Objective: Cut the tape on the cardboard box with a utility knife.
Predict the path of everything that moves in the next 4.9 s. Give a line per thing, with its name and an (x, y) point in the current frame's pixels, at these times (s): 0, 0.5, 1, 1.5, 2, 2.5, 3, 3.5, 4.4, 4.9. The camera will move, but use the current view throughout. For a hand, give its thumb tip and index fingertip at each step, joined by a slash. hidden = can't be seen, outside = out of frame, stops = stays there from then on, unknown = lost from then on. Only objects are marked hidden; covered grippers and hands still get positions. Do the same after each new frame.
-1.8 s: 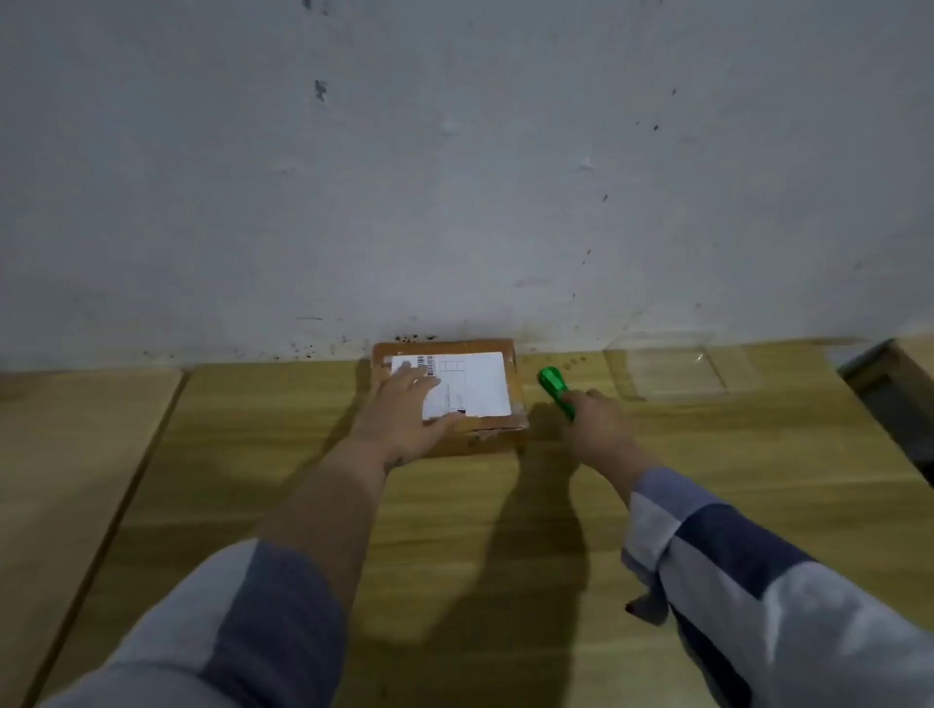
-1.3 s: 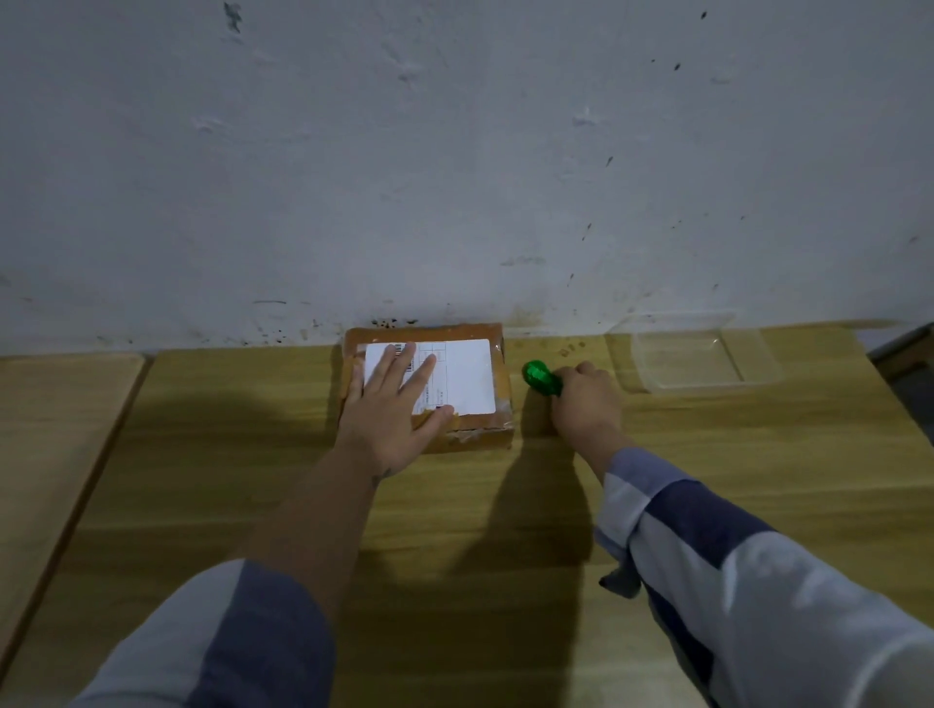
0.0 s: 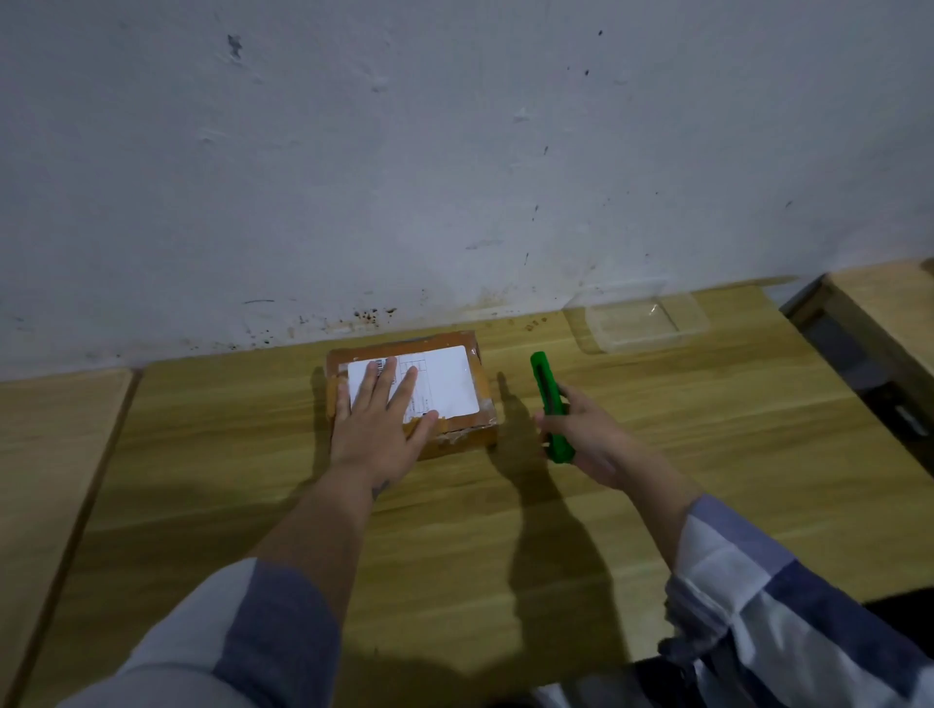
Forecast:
brown cardboard box with white label: (412, 393) (412, 393) (412, 393) (412, 393) (412, 393) (412, 393) (418, 396) (429, 402) (447, 406) (448, 402)
green utility knife: (552, 407) (515, 388) (507, 387) (501, 383) (499, 395) (506, 419) (536, 413) (535, 350) (525, 410) (510, 390)
left hand: (432, 407)/(411, 361) (433, 407)/(411, 360) (432, 406)/(411, 360) (432, 407)/(410, 359) (432, 405)/(407, 360) (434, 407)/(409, 360) (442, 400)/(411, 367) (437, 408)/(431, 357) (488, 412)/(435, 371) (489, 460)/(469, 384)
right hand: (538, 423)/(545, 379) (519, 398)/(516, 358) (514, 398)/(513, 361) (511, 396)/(510, 358) (510, 406)/(506, 368) (523, 439)/(513, 390) (527, 423)/(537, 383) (489, 392)/(495, 368) (535, 431)/(539, 381) (515, 418)/(512, 390)

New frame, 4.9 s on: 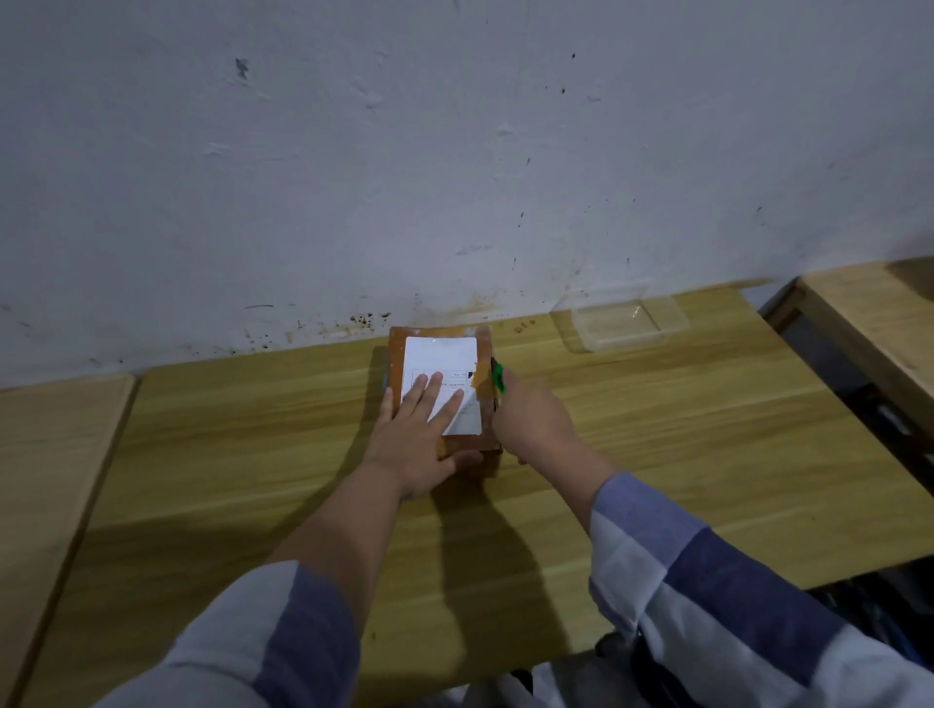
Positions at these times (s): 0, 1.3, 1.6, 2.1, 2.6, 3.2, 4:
brown cardboard box with white label: (441, 397) (447, 388) stops
green utility knife: (499, 384) (557, 451) (550, 468) (542, 463) (529, 470) (514, 493) (526, 480)
left hand: (480, 451)/(460, 380) (469, 453)/(463, 388) (497, 446)/(476, 384) stops
right hand: (504, 409)/(501, 385) (561, 467)/(559, 422) (551, 483)/(550, 443) (544, 475)/(545, 437) (531, 481)/(537, 439) (513, 509)/(525, 463) (523, 492)/(534, 448)

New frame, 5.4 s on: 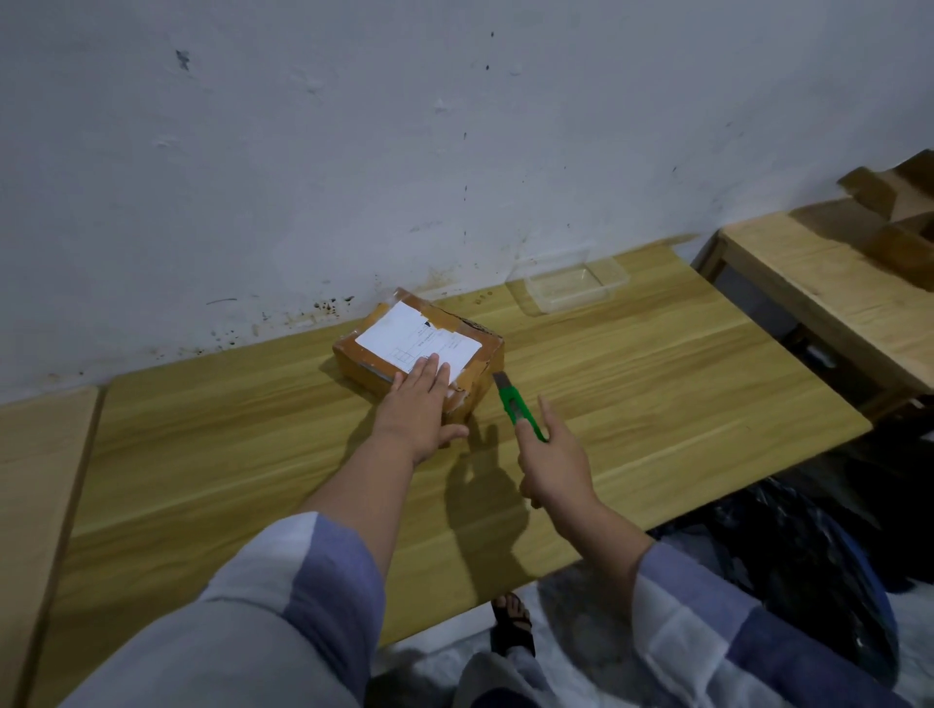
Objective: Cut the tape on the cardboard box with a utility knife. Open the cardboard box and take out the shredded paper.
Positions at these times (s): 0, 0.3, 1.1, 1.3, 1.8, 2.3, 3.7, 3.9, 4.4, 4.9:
brown cardboard box with white label: (419, 355) (419, 355) (419, 355) (419, 355) (425, 358) (408, 374) (378, 415) (375, 413) (370, 391) (372, 373)
green utility knife: (520, 412) (544, 375) (479, 319) (477, 316) (483, 325) stops
left hand: (470, 423)/(445, 356) (474, 390)/(444, 352) (461, 354)/(421, 319) (462, 355)/(421, 321) (462, 358)/(423, 325) (436, 373)/(409, 341) (362, 457)/(297, 396) (355, 433)/(306, 385) (284, 321)/(279, 300) (285, 299)/(266, 258)
right hand: (518, 419)/(535, 389) (546, 383)/(536, 391) (482, 329)/(488, 304) (478, 326)/(484, 309) (404, 297)/(388, 299) (443, 312)/(431, 311) (413, 424)/(411, 418) (411, 402)/(409, 399) (418, 294)/(399, 279) (396, 268)/(386, 244)

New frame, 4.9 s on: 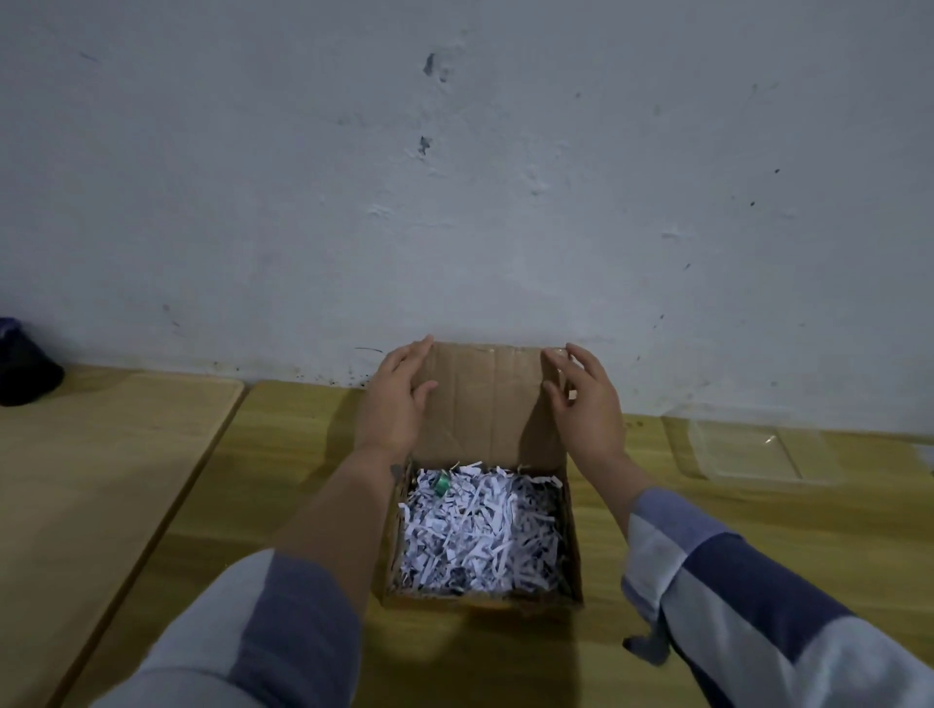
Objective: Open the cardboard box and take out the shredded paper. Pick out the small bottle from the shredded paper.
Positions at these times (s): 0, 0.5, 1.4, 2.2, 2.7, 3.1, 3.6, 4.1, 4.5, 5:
bunch of white shredded paper: (482, 530) (482, 530) (481, 518) (488, 495) (669, 519) (814, 598) (808, 638) (803, 644) stops
left hand: (428, 381)/(427, 335) (458, 462)/(446, 417) (467, 568)/(478, 465) (469, 502)/(484, 450) (658, 520)/(670, 470) (804, 595)/(814, 551) (813, 632)/(787, 552) (778, 609)/(763, 574) (823, 628)/(825, 597) (796, 631)/(745, 547)
right hand: (549, 384)/(547, 354) (525, 475)/(530, 440) (485, 561)/(495, 490) (486, 523)/(501, 470) (685, 553)/(699, 497) (851, 635)/(845, 571) (848, 647)/(835, 568) (893, 628)/(891, 644) (864, 601)/(856, 600) (785, 576)/(776, 573)

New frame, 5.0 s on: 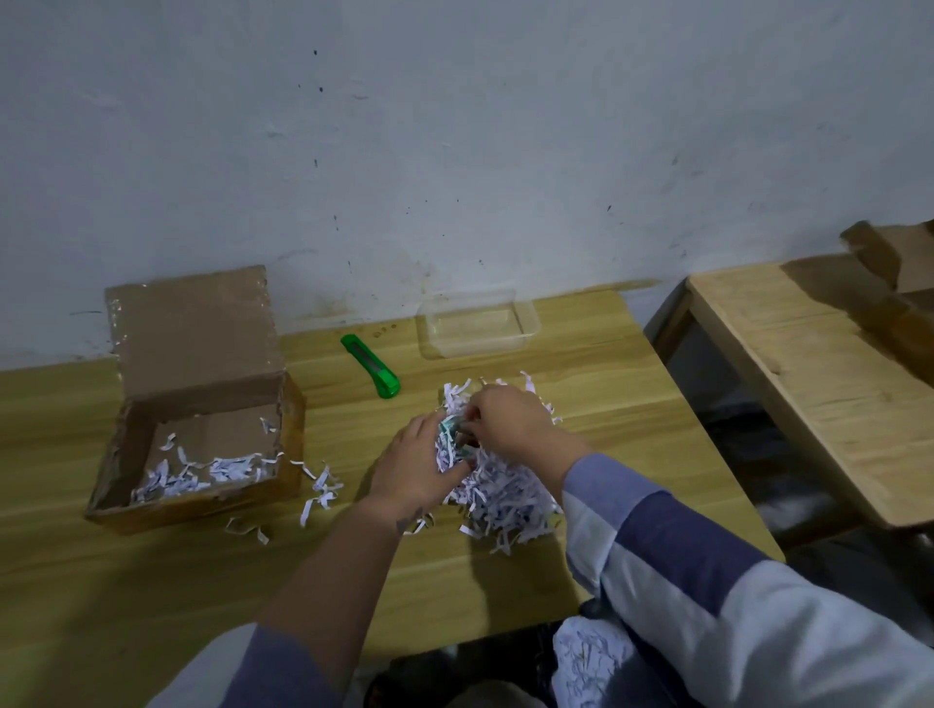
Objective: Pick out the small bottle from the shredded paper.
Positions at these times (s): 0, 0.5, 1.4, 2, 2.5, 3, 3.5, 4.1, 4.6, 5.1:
small mint-green bottles: (450, 434) (461, 435) (475, 385) (457, 392) (509, 373) (584, 374) (571, 364) stops
mint-green bottles bundled with a slim red box: hidden hidden hidden hidden hidden hidden hidden hidden (473, 445) (487, 389)
left hand: (474, 458)/(447, 405) (472, 466)/(440, 403) (477, 390)/(449, 363) (455, 378)/(453, 379) (460, 395)/(464, 391) (502, 460)/(488, 410) (499, 461)/(489, 411) (485, 477)/(453, 390) (459, 494)/(440, 425) (473, 414)/(460, 375)
right hand: (464, 418)/(469, 419) (478, 417)/(471, 409) (500, 387)/(496, 381) (472, 385)/(476, 384) (508, 382)/(515, 343) (583, 386)/(589, 357) (576, 399)/(594, 352) (480, 428)/(464, 427) (459, 428)/(467, 423) (497, 365)/(494, 357)

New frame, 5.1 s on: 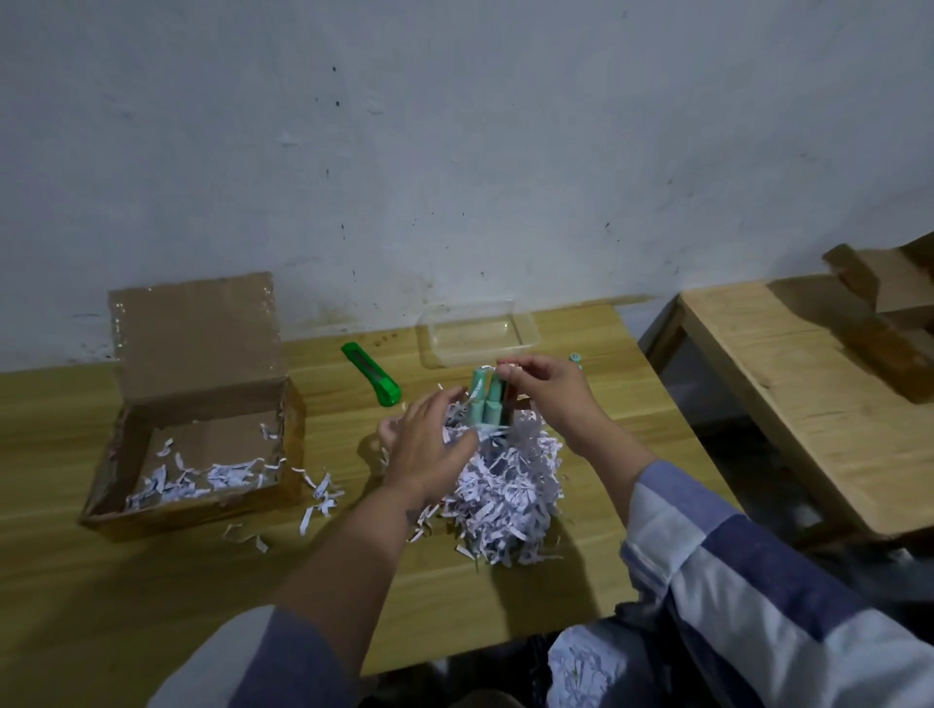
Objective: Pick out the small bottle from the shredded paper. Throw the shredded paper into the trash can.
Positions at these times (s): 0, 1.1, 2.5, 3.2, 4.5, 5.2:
bunch of white shredded paper: (496, 482) (496, 482) (484, 479) (471, 481) (576, 562) (664, 701)
mint-green bottles bundled with a slim red box: (492, 397) (522, 380) (604, 429) stops
left hand: (479, 421)/(464, 382) (511, 424)/(487, 385) (486, 503)/(453, 420) (466, 505)/(438, 425) (545, 601)/(574, 533) outside/(648, 654)
right hand: (502, 373)/(499, 366) (540, 362)/(536, 352) (498, 501)/(506, 412) (480, 487)/(477, 402) (610, 607)/(625, 540) outside/(718, 673)

